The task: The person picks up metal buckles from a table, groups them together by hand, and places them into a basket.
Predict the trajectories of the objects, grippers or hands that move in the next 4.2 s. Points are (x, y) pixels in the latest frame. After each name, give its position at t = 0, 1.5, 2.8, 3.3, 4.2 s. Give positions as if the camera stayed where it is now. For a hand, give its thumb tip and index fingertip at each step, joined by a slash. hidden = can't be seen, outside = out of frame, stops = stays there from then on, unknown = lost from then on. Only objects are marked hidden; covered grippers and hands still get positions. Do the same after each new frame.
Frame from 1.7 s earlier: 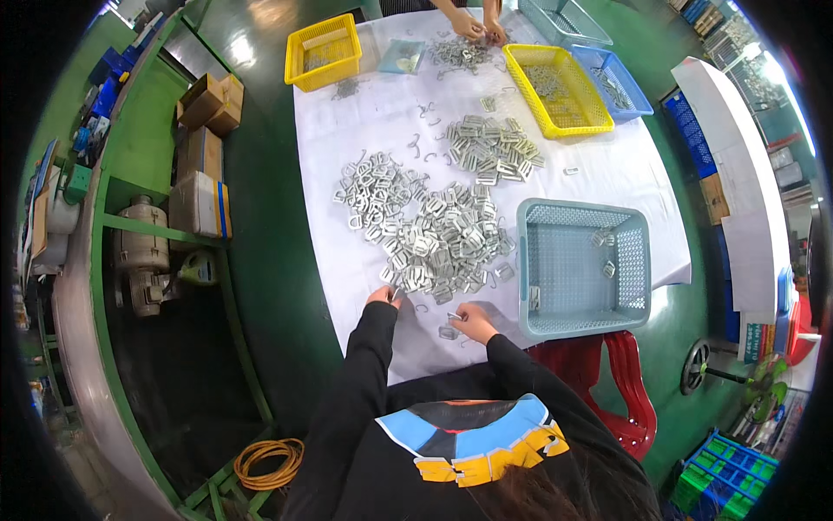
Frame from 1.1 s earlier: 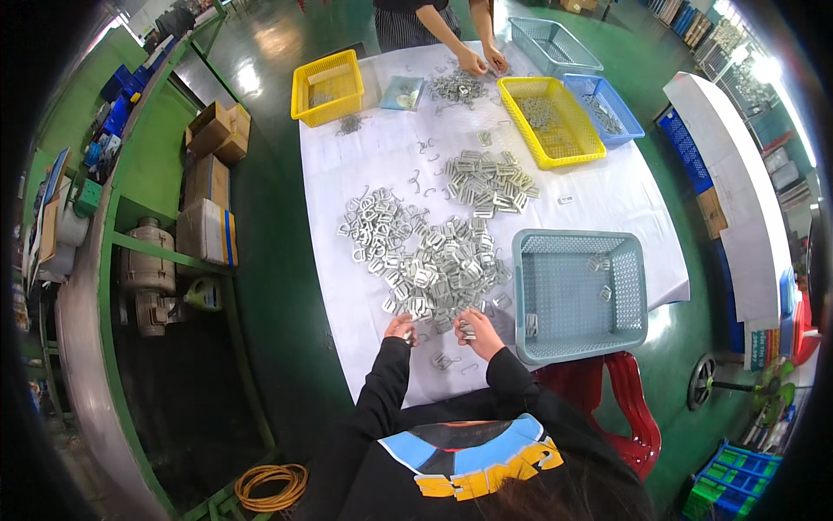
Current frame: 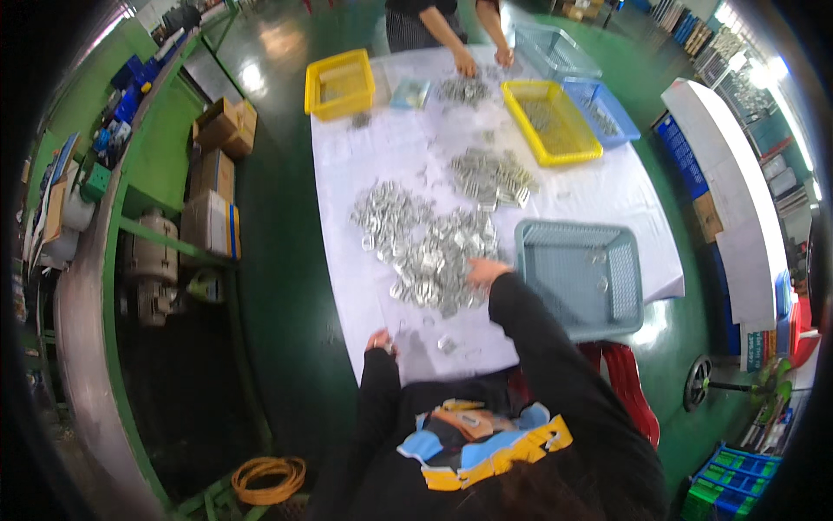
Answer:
silver slotted metal buckle: (391, 346) (452, 324) (433, 333) (411, 309) (510, 309)
silver slotted metal buckle: hidden (541, 299) (583, 271) (576, 251) (576, 251)
left hand: (384, 332)/(383, 330) (464, 315)/(467, 306) (433, 313)/(440, 317) (400, 288)/(414, 296) (489, 318)/(480, 303)
right hand: (470, 284)/(468, 266) (541, 301)/(544, 298) (585, 279)/(585, 279) (504, 301)/(505, 285) (519, 312)/(519, 310)

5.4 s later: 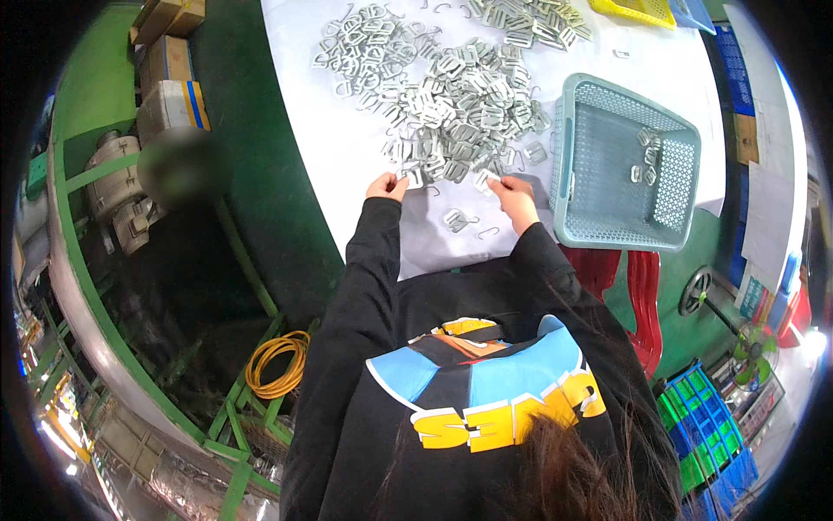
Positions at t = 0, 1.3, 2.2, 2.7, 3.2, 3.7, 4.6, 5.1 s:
silver slotted metal buckle: (456, 220) (458, 220) (482, 212) (573, 203) hidden hidden hidden hidden
silver slotted metal buckle: (414, 177) (412, 189) (405, 183) (401, 181) (398, 169) (559, 199) hidden hidden
left hand: (406, 180)/(398, 190) (414, 205)/(413, 178) (400, 186)/(393, 185) (392, 173)/(393, 176) (390, 170)/(389, 172) (542, 203)/(543, 193) (390, 170)/(382, 155) (399, 163)/(379, 158)
right hand: (488, 184)/(492, 186) (465, 229)/(474, 213) (486, 219)/(491, 218) (586, 200)/(587, 200) (456, 188)/(455, 170) (475, 214)/(478, 205) (592, 192)/(601, 185) (408, 163)/(410, 150)

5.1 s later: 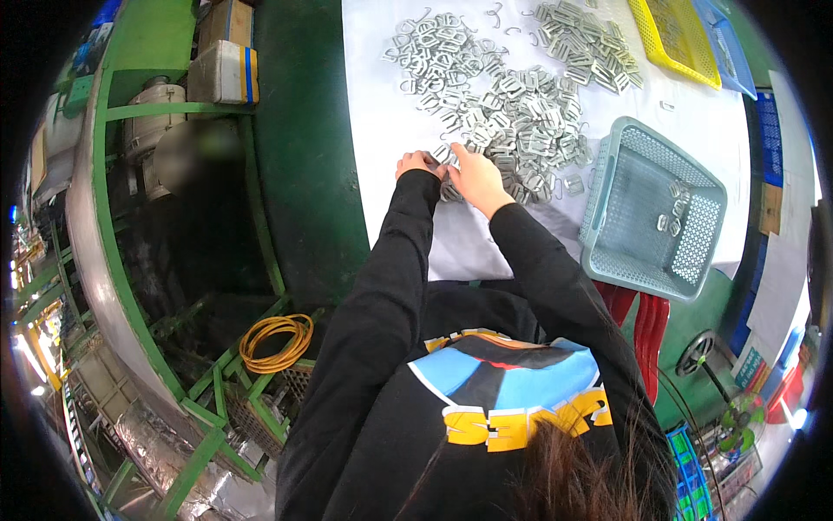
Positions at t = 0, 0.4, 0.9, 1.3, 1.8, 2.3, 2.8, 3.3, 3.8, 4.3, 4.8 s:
silver slotted metal buckle: (440, 156) (440, 161) (414, 185) (423, 193) (437, 194) (444, 189) (456, 187) (460, 187) (452, 190) (455, 192) (476, 184)
silver slotted metal buckle: hidden hidden hidden hidden (527, 199) (511, 190) (516, 190) (520, 190) (522, 194) (523, 199) (525, 204)
left hand: (444, 169)/(425, 161) (441, 169)/(429, 162) (410, 182)/(412, 178) (412, 188)/(418, 185) (428, 191)/(433, 188) (434, 187)/(439, 183) (445, 187)/(450, 182) (450, 188)/(454, 184) (442, 191)/(446, 187) (445, 186)/(451, 189) (466, 184)/(473, 182)
right hand: (455, 170)/(459, 158) (478, 181)/(484, 176) (449, 170)/(458, 160) (477, 184)/(481, 176) (515, 205)/(518, 205) (521, 196)/(520, 193) (531, 192)/(544, 178) (532, 194)/(538, 179) (541, 171)/(547, 161) (536, 175)/(539, 163) (537, 208)/(535, 194)

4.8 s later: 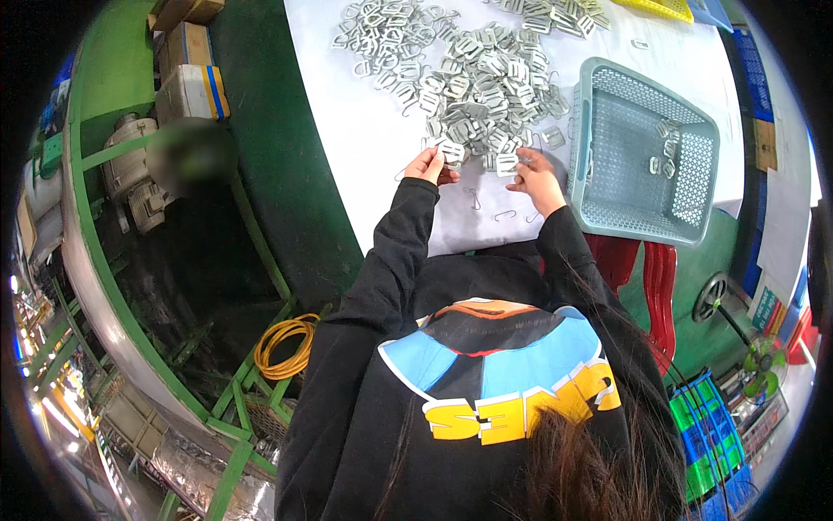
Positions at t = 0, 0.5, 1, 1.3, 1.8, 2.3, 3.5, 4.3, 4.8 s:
silver slotted metal buckle: (450, 152) (492, 156) (577, 177) (647, 167) hidden hidden hidden hidden hidden
silver slotted metal buckle: (506, 164) (549, 191) (581, 180) (649, 168) hidden hidden hidden hidden hidden
silver slotted metal buckle: (552, 137) (552, 137) (552, 137) (552, 137) (552, 137) (552, 137) (552, 137) (541, 146) (534, 151)
left hand: (440, 153)/(448, 150) (485, 157)/(490, 149) (575, 179)/(579, 180) (541, 173)/(538, 150) (495, 215)/(496, 193) (507, 206)/(510, 197) (427, 180)/(427, 167) (453, 162)/(432, 139) (428, 151)/(423, 147)
right hand: (519, 166)/(516, 153) (565, 199)/(552, 169) (589, 182)/(584, 174) (652, 169)/(646, 166) (621, 189)/(622, 180) (515, 200)/(514, 195) (626, 115)/(631, 115) (546, 148)/(557, 132) (532, 157)/(539, 156)

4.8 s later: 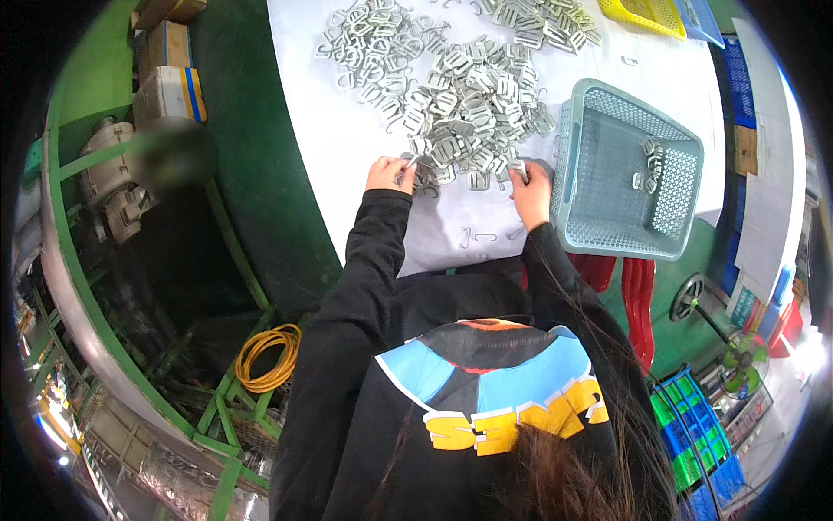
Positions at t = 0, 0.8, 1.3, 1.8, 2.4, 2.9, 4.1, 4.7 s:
silver slotted metal buckle: (517, 168) (480, 185) (455, 196) (651, 183) hidden hidden hidden hidden
silver slotted metal buckle: hidden hidden hidden hidden hidden hidden (367, 190) (369, 208)
silver slotted metal buckle: hidden hidden hidden hidden hidden (388, 191) (383, 200) (382, 228)
left hand: (410, 168)/(404, 164) (384, 172)/(382, 174) (363, 172)/(361, 173) (426, 196)/(410, 185) (425, 184)/(409, 181) (384, 203)/(376, 188) (368, 200)/(361, 186) (368, 222)/(365, 200)
right hand: (515, 174)/(522, 173) (455, 189)/(466, 182) (464, 204)/(468, 196) (649, 190)/(654, 194) (620, 191)/(620, 188) (418, 193)/(414, 169) (420, 177)/(428, 170) (415, 186)/(419, 170)

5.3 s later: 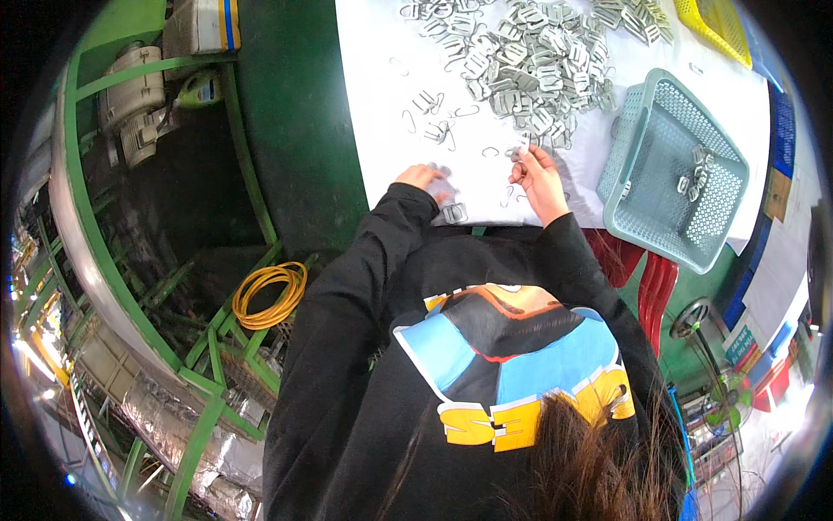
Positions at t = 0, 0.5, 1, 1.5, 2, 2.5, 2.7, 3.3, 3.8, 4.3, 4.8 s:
silver slotted metal buckle: hidden hidden (408, 162) (390, 174) (395, 169) (512, 190) (662, 190) (648, 181) (637, 174) stops
silver slotted metal buckle: (454, 212) (466, 204) (411, 166) (430, 191) (430, 191) (430, 191) (460, 134) (478, 157) (517, 161) (532, 172) (527, 168)
left hand: (442, 192)/(441, 175) (454, 217)/(463, 198) (409, 174)/(400, 159) (395, 176)/(395, 156) (409, 174)/(401, 159) (494, 204)/(490, 191) (462, 146)/(444, 139) (470, 160)/(467, 161) (478, 176)/(466, 176) (423, 109)/(402, 97) (416, 114)/(415, 116)
right hand: (518, 154)/(515, 155) (556, 158)/(555, 163) (512, 168)/(516, 166) (434, 139)/(433, 127) (439, 132)/(442, 119) (526, 199)/(527, 192) (656, 192)/(649, 191) (630, 176)/(633, 167) (519, 166)/(521, 167) (533, 178)/(532, 182) (531, 174)/(534, 178)

